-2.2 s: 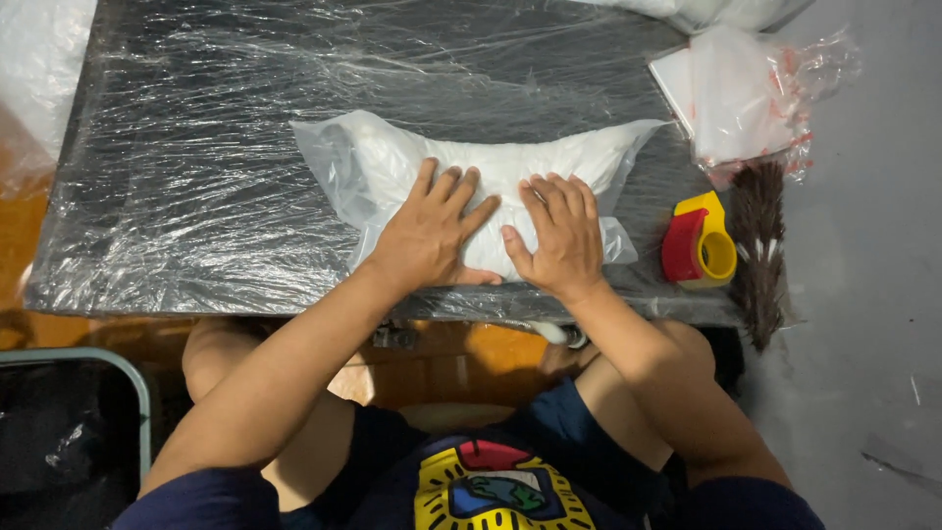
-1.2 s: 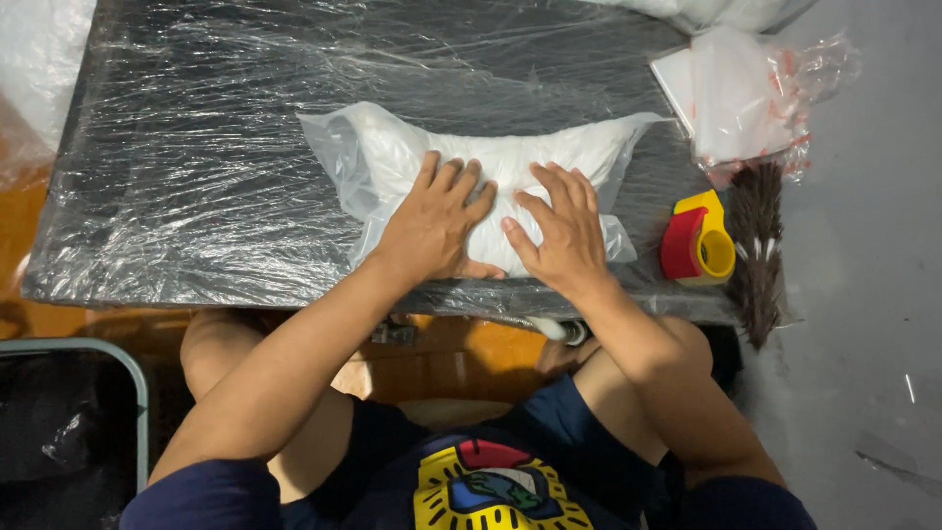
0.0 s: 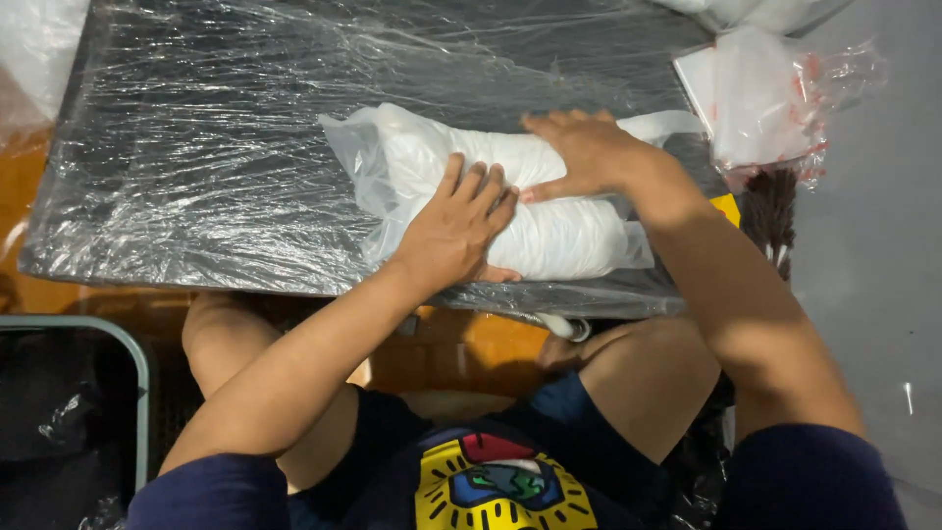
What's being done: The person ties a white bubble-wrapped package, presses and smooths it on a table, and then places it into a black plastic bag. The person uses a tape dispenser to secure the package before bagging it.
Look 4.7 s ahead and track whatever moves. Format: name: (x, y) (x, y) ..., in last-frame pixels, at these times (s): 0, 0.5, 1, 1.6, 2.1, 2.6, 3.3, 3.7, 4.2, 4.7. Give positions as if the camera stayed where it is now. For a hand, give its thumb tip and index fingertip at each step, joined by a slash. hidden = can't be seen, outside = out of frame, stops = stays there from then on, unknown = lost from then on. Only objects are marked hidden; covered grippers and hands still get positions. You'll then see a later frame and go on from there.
white plastic-wrapped package: (503, 194) (504, 195) (507, 199) (512, 208) (518, 213) (511, 211) (507, 221) stops
left hand: (519, 281)/(514, 193) (516, 285)/(504, 184) (507, 280)/(497, 198) (498, 296)/(514, 176) (495, 293)/(518, 168) (494, 286)/(514, 169) (491, 289)/(509, 191) (488, 286)/(505, 192) (491, 293)/(511, 192) (496, 309)/(514, 207)
right hand: (519, 200)/(517, 130) (516, 187)/(526, 147) (500, 263)/(525, 152) (513, 280)/(527, 169) (540, 224)/(540, 176) (541, 218)/(551, 149) (532, 213)/(552, 166) (513, 283)/(553, 179) (527, 299)/(523, 211) (527, 288)/(530, 224)

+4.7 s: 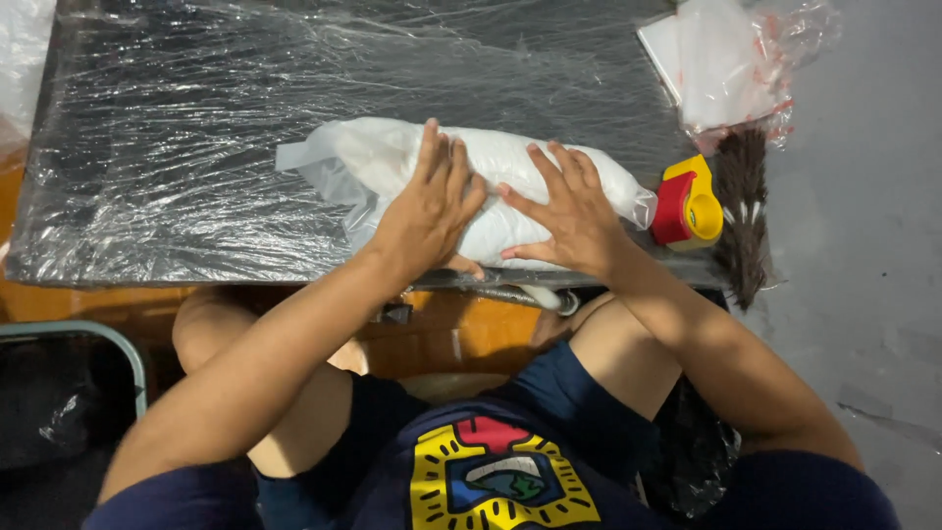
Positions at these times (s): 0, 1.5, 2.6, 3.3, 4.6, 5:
left hand: (476, 279)/(483, 176) (477, 265)/(492, 159) (479, 258)/(480, 197) (476, 267)/(486, 160) (477, 246)/(522, 181) (446, 206)/(520, 184)
right hand: (504, 256)/(502, 192) (518, 200)/(531, 133) (506, 251)/(515, 146) (510, 249)/(501, 188) (517, 230)/(527, 159) (706, 177)/(710, 156)

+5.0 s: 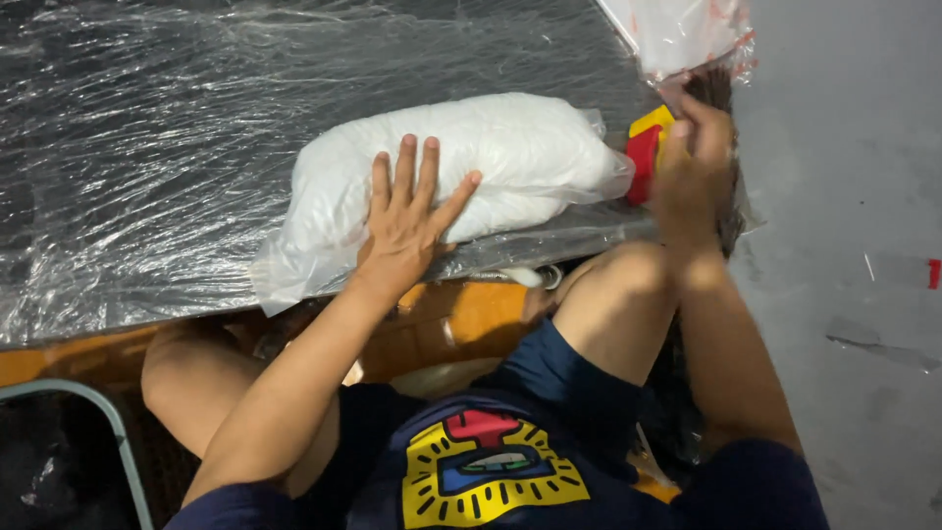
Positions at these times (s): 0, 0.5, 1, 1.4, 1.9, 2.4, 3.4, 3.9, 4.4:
white plastic-wrapped package: (442, 177) (443, 178) (441, 177) (427, 184) (420, 185) (423, 187) (443, 158) stops
red and yellow tape dispenser: (648, 153) (669, 150) (749, 111) (575, 113) (479, 144) (488, 147) (465, 184) (500, 269) (497, 295)
left hand: (402, 208)/(473, 177) (463, 239)/(476, 177) (429, 190)/(475, 176) (428, 190)/(470, 182) (448, 197)/(470, 172) (434, 200)/(452, 177) (440, 195)/(439, 132) (455, 216)/(429, 110) (450, 226)/(431, 122)
right hand: (666, 139)/(667, 115) (655, 181)/(677, 187) (830, 93)/(793, 94) (636, 61)/(608, 61) (482, 97)/(467, 122) (496, 98)/(481, 134) (474, 192)/(466, 207) (511, 303)/(512, 285) (509, 318)/(509, 305)

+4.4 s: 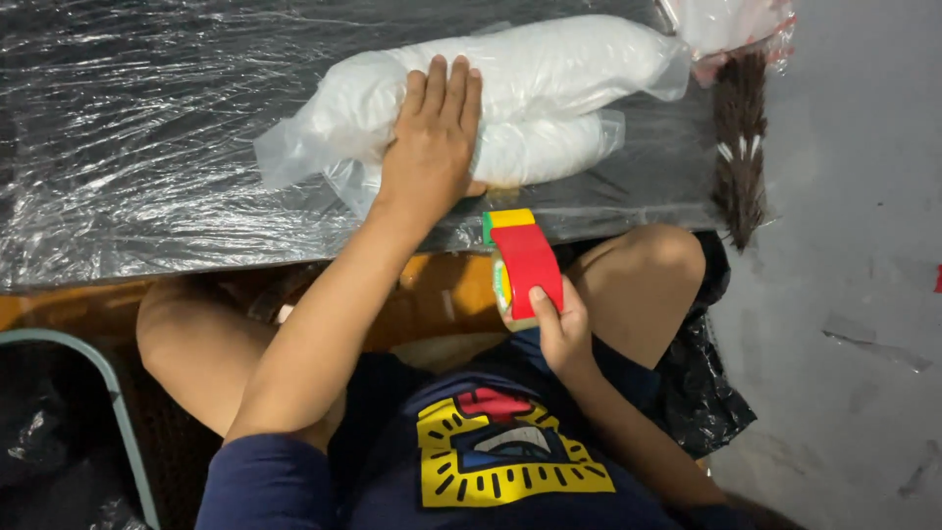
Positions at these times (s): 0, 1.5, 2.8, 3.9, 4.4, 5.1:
white plastic-wrapped package: (478, 109) (483, 111) (473, 103) (452, 116) (478, 94) (484, 93)
red and yellow tape dispenser: (524, 266) (694, 127) (690, 144) stops
black plastic bag: (706, 390) (706, 390) (706, 390) (706, 390) (706, 390) (721, 377)
left hand: (479, 191)/(474, 74) (499, 198)/(476, 72) (491, 186)/(472, 54) (474, 198)/(490, 68) (504, 205)/(505, 59) (506, 199)/(511, 50)
right hand: (536, 291)/(533, 278) (681, 145)/(700, 156) (497, 228)/(479, 221) (578, 82)/(575, 42) (819, 356)/(804, 364) (697, 322)/(696, 325)

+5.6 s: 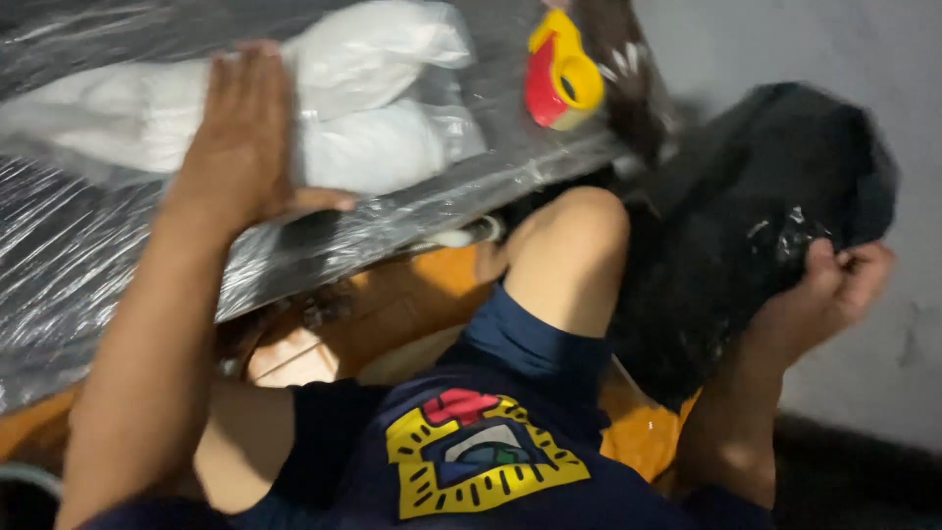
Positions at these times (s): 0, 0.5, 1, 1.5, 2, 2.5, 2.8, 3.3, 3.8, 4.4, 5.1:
white plastic-wrapped package: (272, 115) (122, 146) (122, 146) (122, 146) (122, 146) (290, 107) (311, 107) (333, 284) (340, 267) (328, 250) (255, 193)
black plastic bag: (754, 228) (157, 81) (99, 138) outside outside outside outside outside outside outside hidden
left hand: (355, 207)/(280, 53) (120, 15)/(222, 7) (196, 104)/(205, 81) outside outside outside outside outside (88, 225)/(94, 219) (106, 225)/(79, 206) (143, 232)/(23, 170)
right hand: (814, 250)/(831, 266) (311, 229)/(296, 226) outside (220, 240)/(210, 223) (180, 265)/(105, 130) (325, 196)/(240, 51) (374, 179)/(310, 15) (421, 300)/(322, 204) (384, 296)/(299, 156) (330, 272)/(323, 123) (308, 203)/(300, 35)

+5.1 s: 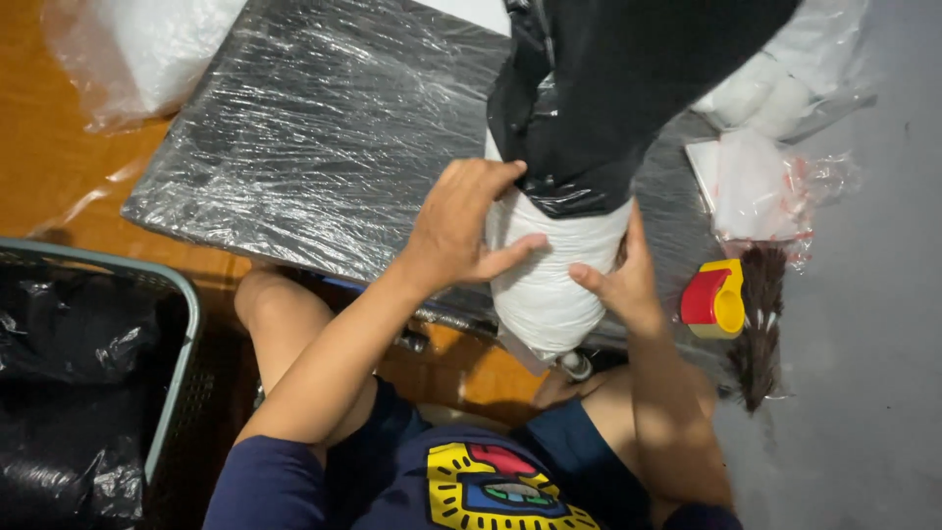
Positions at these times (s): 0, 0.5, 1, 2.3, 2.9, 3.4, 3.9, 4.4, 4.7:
white plastic-wrapped package: (556, 243) (560, 238) (560, 206) (542, 212) (540, 220) (533, 178) (526, 172) (540, 178) (543, 179)
black plastic bag: (611, 88) (585, 85) (584, 101) (568, 159) (557, 167) (537, 146) (527, 140) (544, 152) (546, 145)
left hand: (534, 227)/(524, 168) (503, 141)/(503, 108) (550, 205)/(501, 123) (499, 307)/(473, 206) (504, 270)/(476, 200) (504, 192)/(469, 194) (498, 172)/(463, 185) (517, 187)/(469, 189) (535, 233)/(476, 187)
right hand: (564, 267)/(626, 184) (577, 276)/(621, 200) (548, 263)/(635, 189) (583, 281)/(600, 237) (576, 239)/(576, 223) (579, 203)/(582, 207) (565, 216)/(580, 195) (533, 223)/(577, 207) (555, 228)/(574, 231)

